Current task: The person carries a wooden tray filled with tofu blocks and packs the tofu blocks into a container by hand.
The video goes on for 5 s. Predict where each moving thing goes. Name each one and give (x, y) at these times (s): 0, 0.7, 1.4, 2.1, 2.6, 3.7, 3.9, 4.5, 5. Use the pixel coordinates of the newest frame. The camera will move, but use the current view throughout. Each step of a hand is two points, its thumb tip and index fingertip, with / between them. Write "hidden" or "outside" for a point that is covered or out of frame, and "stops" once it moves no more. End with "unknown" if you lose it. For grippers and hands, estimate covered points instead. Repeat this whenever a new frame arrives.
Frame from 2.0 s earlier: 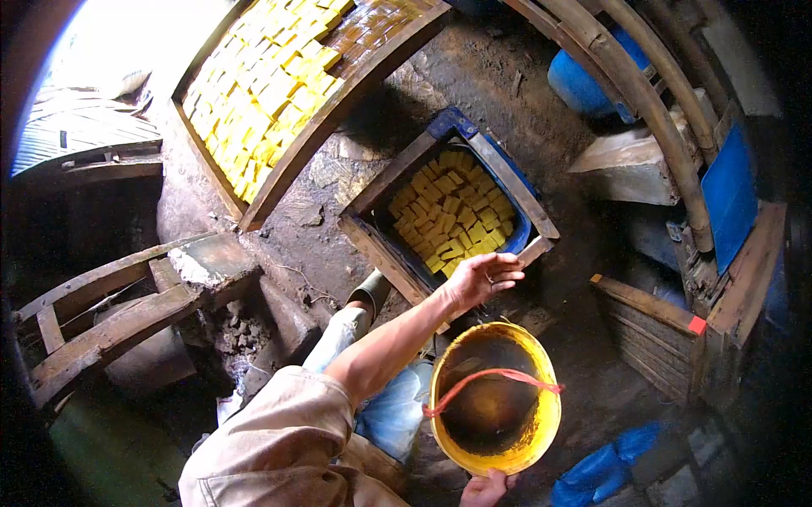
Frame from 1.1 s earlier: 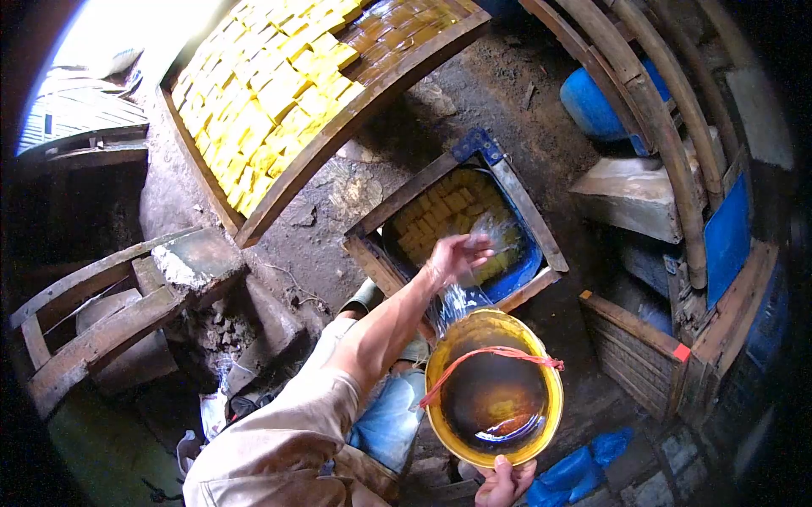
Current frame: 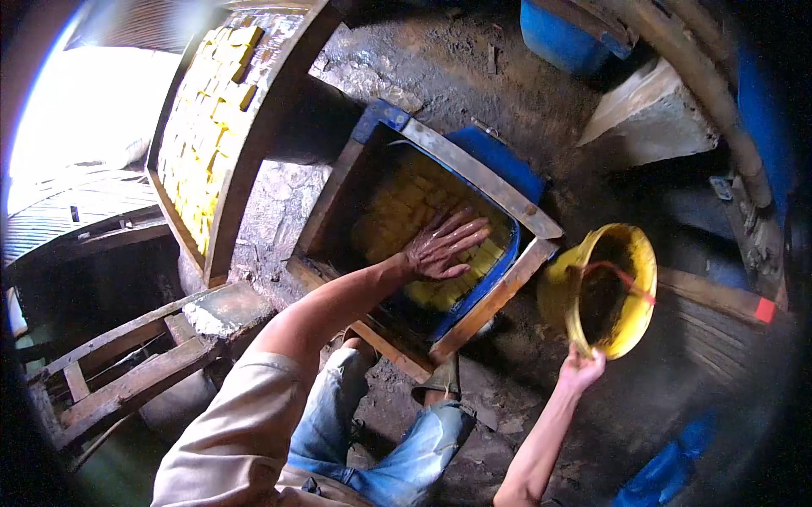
yellow bucket with red handle: (599, 293) (602, 243) stops
stack of yellow tofu blocks: hidden hidden hidden (232, 116) (232, 93) (183, 113) (178, 142) (151, 180) (150, 183)
left hand: (470, 265)/(486, 233) (429, 242)/(433, 214) (178, 171)/(175, 166) (171, 164)/(177, 157) (170, 156)/(176, 151) (173, 125)/(195, 112) (172, 133)/(187, 120) (147, 175)/(159, 163) (146, 180)/(159, 163)
right hand: (598, 350)/(595, 345) (569, 343)/(570, 335) (211, 122)/(213, 100) (233, 119)/(237, 99) (227, 97)/(239, 84) (178, 112)/(193, 92) (221, 107)/(230, 89) (215, 115)/(214, 104) (203, 138)/(209, 115)

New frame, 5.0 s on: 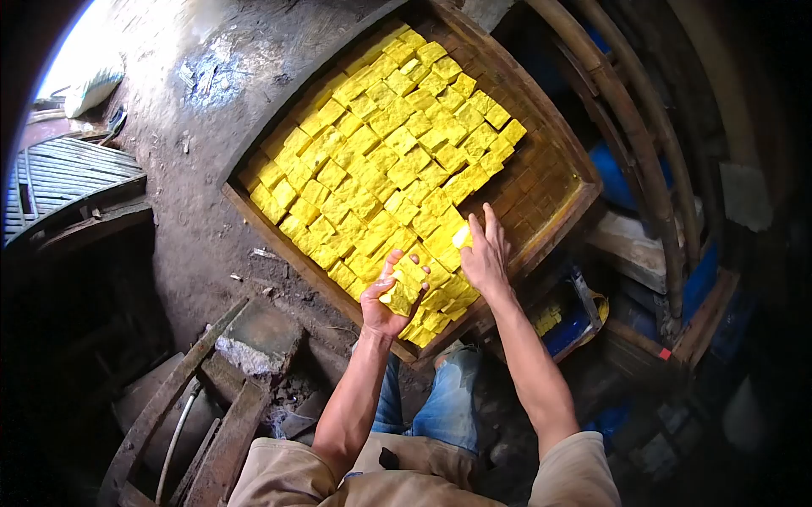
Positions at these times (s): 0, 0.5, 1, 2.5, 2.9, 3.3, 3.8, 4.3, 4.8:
stack of yellow tofu blocks: (403, 286) (388, 275) (382, 258) (406, 312) (404, 312) (399, 311) (414, 314) (414, 318) (414, 335)
left hand: (390, 280)/(398, 253) (372, 269)/(389, 244) (362, 256)/(375, 229) (373, 303)/(397, 278) (370, 304)/(393, 277) (366, 304)/(389, 277) (383, 302)/(407, 278) (386, 297)/(411, 285) (402, 293)/(435, 298)
right hand: (471, 245)/(476, 218) (456, 231)/(465, 209) (437, 239)/(447, 211) (486, 285)/(493, 269) (480, 295)/(486, 280) (495, 254)/(499, 232) (485, 282)/(482, 261) (454, 297)/(457, 273) (427, 362)/(419, 346)

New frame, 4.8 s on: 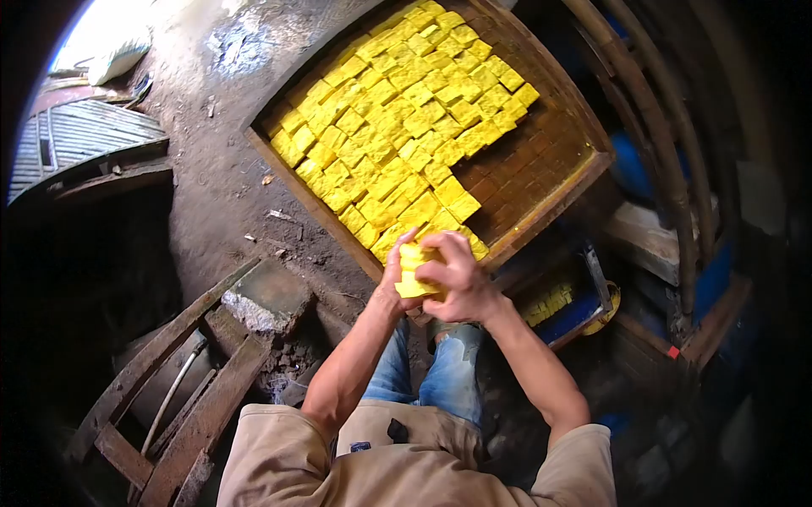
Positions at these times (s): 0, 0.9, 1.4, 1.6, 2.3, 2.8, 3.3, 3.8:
stack of yellow tofu blocks: (417, 270) (388, 283) (377, 278) (373, 277) (370, 287) (461, 335) (507, 349) (536, 335)
handful of yellow tofu blocks: hidden (464, 236) (465, 209) (455, 215) (436, 200) (555, 302) hidden hidden
left hand: (409, 229)/(442, 237) (361, 260)/(391, 247) (348, 258)/(381, 242) (346, 256)/(376, 242) (337, 264)/(368, 249) (445, 315)/(469, 303) (498, 333)/(511, 325) (526, 306)/(539, 315)
right hand: (429, 297)/(421, 275) (463, 242)/(471, 225) (466, 213)/(473, 197) (455, 220)/(467, 201) (428, 207)/(446, 179) (559, 319)/(561, 292) (512, 285)/(522, 270) (539, 358)/(555, 331)

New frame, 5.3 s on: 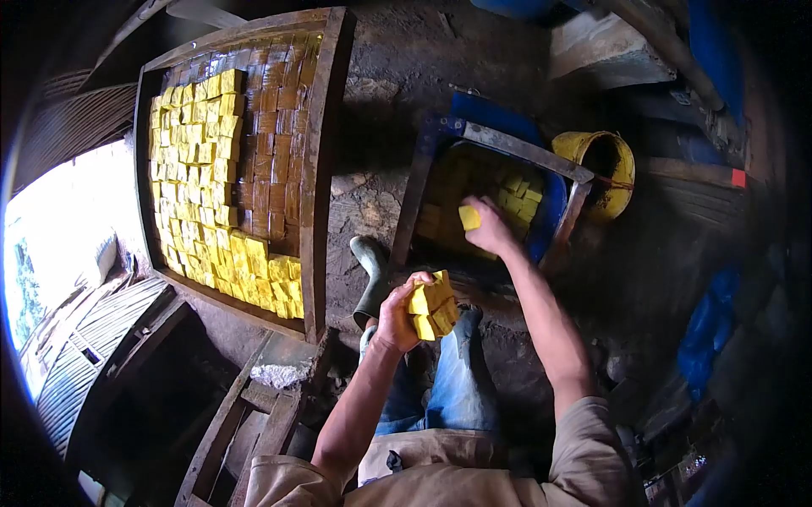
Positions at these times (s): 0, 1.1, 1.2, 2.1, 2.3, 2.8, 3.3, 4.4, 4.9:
stack of yellow tofu blocks: (431, 305) (413, 308) (413, 308) (397, 315) (400, 319) (406, 318) (406, 313) (433, 306) (401, 324)
left hand: (408, 281)/(429, 281) (383, 291)/(408, 284) (382, 291)/(407, 284) (361, 298)/(386, 293) (363, 303)/(389, 297) (371, 304)/(396, 296) (369, 300)/(395, 292) (431, 259)/(419, 229) (386, 287)/(403, 276)
right hand: (469, 231)/(464, 204) (460, 240)/(475, 222) (459, 241)/(474, 222) (445, 207)/(451, 193) (478, 200)/(479, 186) (467, 253)/(470, 224) (455, 188)/(455, 170) (479, 240)/(461, 222) (453, 161)/(477, 150)

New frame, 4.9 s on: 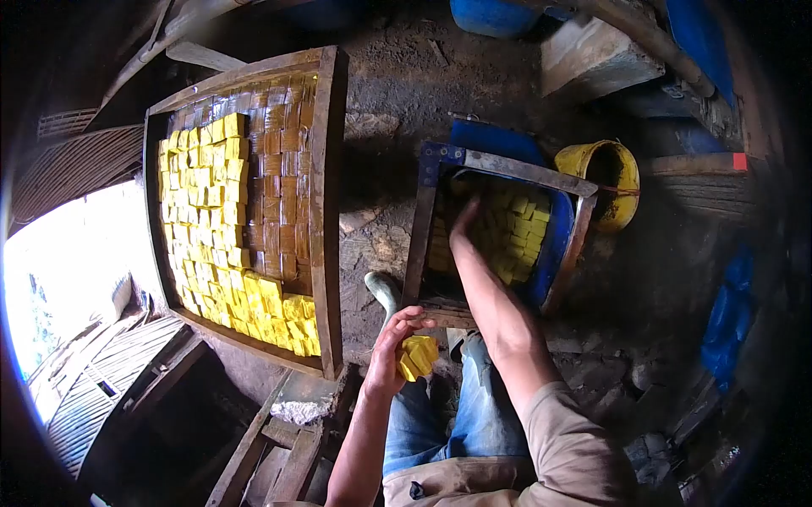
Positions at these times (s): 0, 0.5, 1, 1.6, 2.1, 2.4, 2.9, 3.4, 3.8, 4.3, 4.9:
stack of yellow tofu blocks: (417, 356) (430, 347) (497, 269) hidden hidden hidden hidden hidden hidden hidden hidden
stack of yellow tofu blocks: hidden hidden hidden hidden hidden hidden (278, 318) (254, 303) (245, 312) (236, 310) (220, 372)
left hand: (400, 321)/(417, 309) (412, 319)/(427, 304) (474, 233)/(464, 219) (412, 340)/(411, 312) (334, 374)/(339, 352) (270, 365)/(272, 354) (261, 361)/(263, 350) (251, 358)/(253, 346) (245, 356)/(246, 344) (223, 350)/(226, 334) (213, 372)/(211, 352)
right hand: (458, 190)/(481, 175) (467, 196)/(488, 176) (509, 266)/(498, 249) (492, 191)/(524, 187) (358, 294)/(353, 274) (303, 321)/(296, 306) (285, 323)/(274, 305) (259, 308)/(253, 286) (249, 315)/(241, 294) (238, 317)/(231, 291) (261, 325)/(256, 314)

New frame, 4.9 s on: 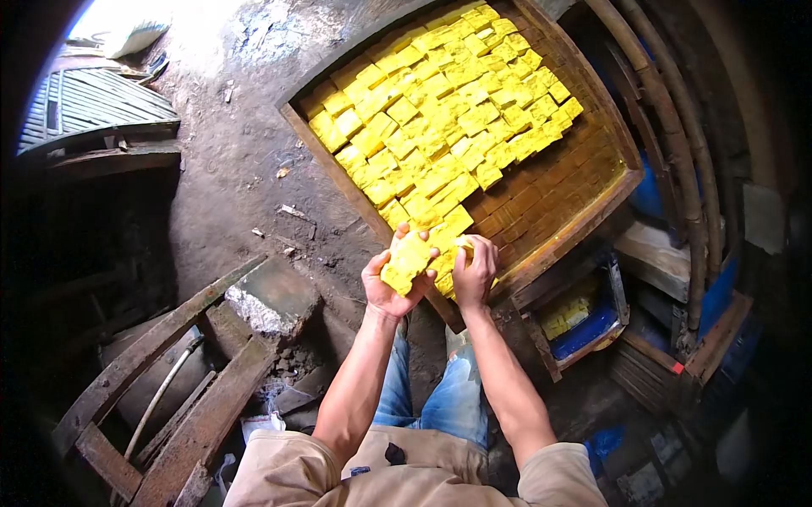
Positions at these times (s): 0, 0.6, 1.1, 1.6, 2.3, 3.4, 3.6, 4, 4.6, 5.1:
stack of yellow tofu blocks: (407, 262) (370, 276) (359, 278) (359, 281) (386, 272) (384, 297) (382, 296) (371, 298) (345, 310) (350, 320)
handful of yellow tofu blocks: hidden (466, 226) (431, 246) (455, 257) (449, 270) hidden hidden hidden hidden hidden
small clump of yellow tofu: hidden hidden hidden hidden hidden (465, 269) (459, 273) (491, 224) stops
yellow tofu block: hidden hidden hidden hidden hidden hidden hidden (420, 254) (425, 244) (419, 277)
left hand: (384, 253)/(402, 228) (349, 272)/(365, 248) (338, 274)/(352, 249) (337, 279)/(352, 250) (363, 269)/(394, 242) (348, 287)/(386, 263) (347, 288)/(387, 266) (335, 288)/(371, 265) (309, 306)/(335, 277) (316, 318)/(336, 288)
right hand: (465, 248)/(472, 236) (462, 227)/(474, 212) (429, 251)/(443, 232) (460, 264)/(461, 243) (452, 283)/(451, 255) (470, 274)/(478, 253) (463, 283)/(468, 262) (494, 227)/(503, 208) (442, 248)/(435, 229) (440, 280)/(428, 264)

